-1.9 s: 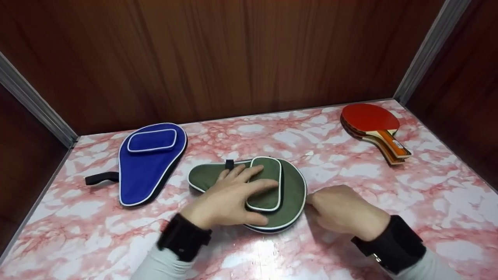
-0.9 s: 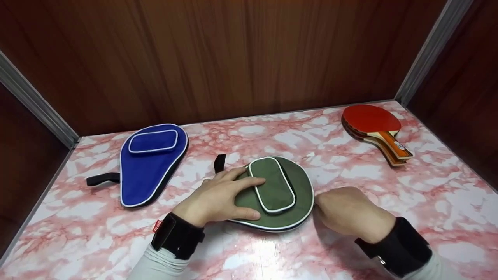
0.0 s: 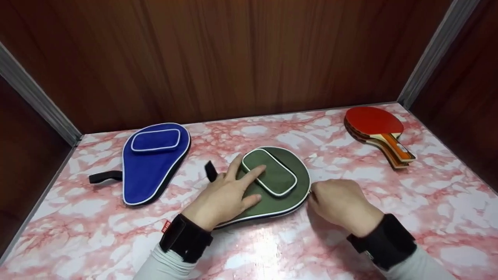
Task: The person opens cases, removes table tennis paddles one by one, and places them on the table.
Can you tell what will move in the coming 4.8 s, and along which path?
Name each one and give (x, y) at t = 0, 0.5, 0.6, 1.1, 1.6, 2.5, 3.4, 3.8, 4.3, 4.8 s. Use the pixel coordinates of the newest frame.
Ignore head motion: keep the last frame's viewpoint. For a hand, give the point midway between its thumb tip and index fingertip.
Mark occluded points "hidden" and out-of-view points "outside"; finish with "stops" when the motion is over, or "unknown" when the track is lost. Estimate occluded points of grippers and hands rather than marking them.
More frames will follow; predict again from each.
green paddle case: (261, 189) (260, 188) (261, 188) (260, 189) (266, 186) (275, 187) (274, 186) (273, 185) (267, 185) (267, 185)
left hand: (266, 180) (265, 192) (265, 192) (265, 191) (273, 196) (282, 201) (283, 201) (283, 209) (293, 205) (293, 205)
right hand: (319, 197) (318, 195) (314, 197) (302, 208) (313, 196) (314, 197) (312, 211) (312, 207) (310, 200) (313, 203)

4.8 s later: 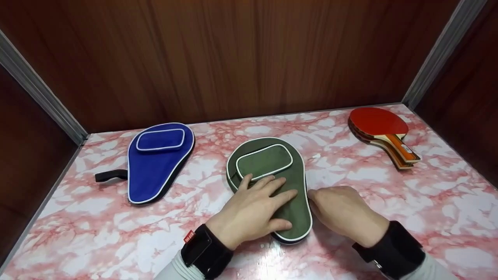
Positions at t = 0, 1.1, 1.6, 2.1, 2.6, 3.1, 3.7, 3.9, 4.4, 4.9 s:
green paddle case: (271, 185) (267, 185) (258, 190) (257, 190) (257, 190) (250, 193) stops
left hand: (297, 204) (296, 203) (291, 200) (294, 202) (294, 202) (295, 196) (296, 197) (295, 197) (296, 197) (287, 193)
right hand: (317, 203) (321, 213) (322, 201) (329, 208) (331, 218) (329, 205) (328, 219) (326, 224) (313, 236) (311, 236)

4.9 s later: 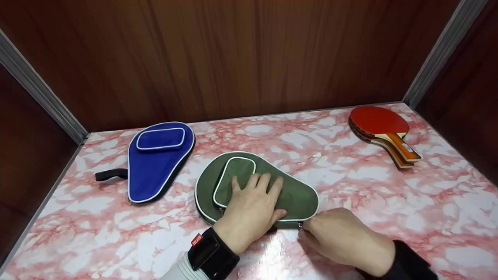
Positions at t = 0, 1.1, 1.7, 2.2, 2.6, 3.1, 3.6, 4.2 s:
green paddle case: (251, 193) (249, 190) (251, 191) (270, 188) (267, 185) (266, 182) (265, 179) (262, 173)
left hand: (288, 192) (285, 191) (289, 200) (296, 214) (282, 202) (279, 189) (275, 193) (269, 185)
right hand: (312, 235) (304, 227) (317, 210) stops

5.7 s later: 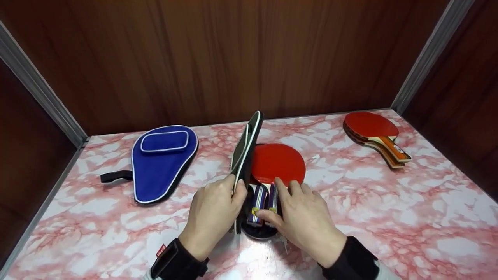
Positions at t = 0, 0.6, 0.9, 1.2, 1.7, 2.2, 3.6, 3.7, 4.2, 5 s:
red paddle with purple striped handle: (277, 173) (275, 173) (275, 172) (277, 171) (285, 167) (305, 154) (317, 142) stops
right hand: (271, 192) (278, 196) (288, 197) (300, 191) (316, 191) (334, 181) (336, 165) (336, 165) (334, 164) (273, 207)

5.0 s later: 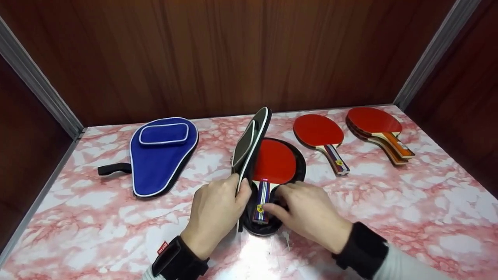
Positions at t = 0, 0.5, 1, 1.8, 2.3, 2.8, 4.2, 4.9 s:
green paddle case: (248, 166) (248, 166) (248, 166) (249, 166) (251, 169) (258, 173) (264, 172) (263, 173)
red paddle with purple striped handle: (270, 170) (270, 170) (271, 168) (270, 169) (281, 170) (298, 159) (324, 133) (324, 133)
right hand: (276, 202) (269, 202) (280, 200) (284, 195) (301, 197) (323, 189) (340, 154) (340, 157)

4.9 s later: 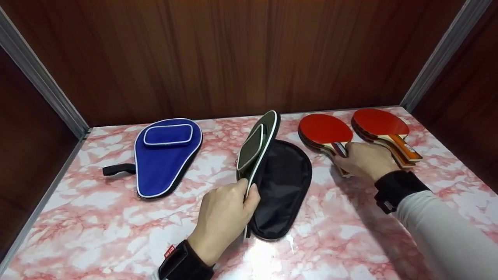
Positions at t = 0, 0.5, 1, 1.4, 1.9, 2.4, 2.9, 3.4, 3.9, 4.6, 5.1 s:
green paddle case: (268, 175) (268, 176) (268, 176) (268, 176) (271, 175) (274, 173) (276, 178) (275, 180) (274, 182) (270, 190) (266, 180)
left hand: (253, 191) (253, 191) (253, 191) (253, 191) (259, 191) (275, 190) (283, 193) (286, 194) (289, 201) (290, 237) (287, 220)
right hand: (346, 160) (346, 160) (346, 161) (346, 160) (344, 152) (330, 153) (317, 159) (314, 165) (313, 175) (299, 188) (295, 183)

